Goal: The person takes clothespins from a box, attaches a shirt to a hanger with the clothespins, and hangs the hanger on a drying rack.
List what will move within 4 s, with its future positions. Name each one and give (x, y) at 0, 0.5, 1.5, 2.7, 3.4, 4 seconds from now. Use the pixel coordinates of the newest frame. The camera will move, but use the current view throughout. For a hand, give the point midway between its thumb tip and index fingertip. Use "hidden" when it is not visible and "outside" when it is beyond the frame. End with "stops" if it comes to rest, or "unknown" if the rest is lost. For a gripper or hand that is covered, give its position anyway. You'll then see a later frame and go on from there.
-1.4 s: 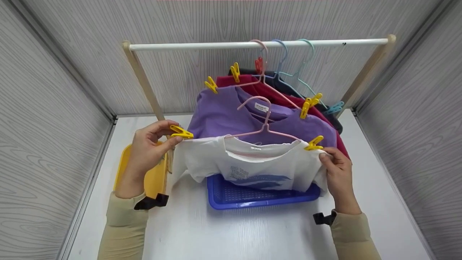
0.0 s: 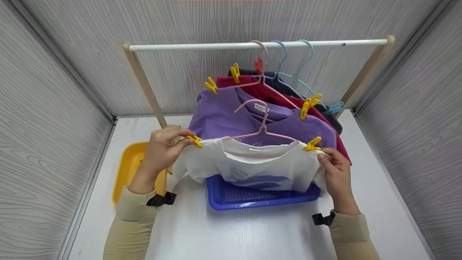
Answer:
white printed T-shirt: (254, 168) (253, 166) (246, 166) (243, 146) (242, 136) (242, 141)
pink plastic hanger: (263, 130) (261, 129) (248, 124) (242, 90) (244, 74) (237, 79)
yellow clothespin: (195, 140) (196, 136) (185, 135) (179, 102) (178, 82) (177, 91)
yellow clothespin: (313, 144) (312, 145) (298, 142) (293, 116) (291, 104) (284, 108)
left hand: (192, 136) (194, 131) (178, 137) (171, 104) (167, 83) (165, 91)
right hand: (315, 150) (315, 150) (310, 154) (307, 131) (303, 123) (297, 125)

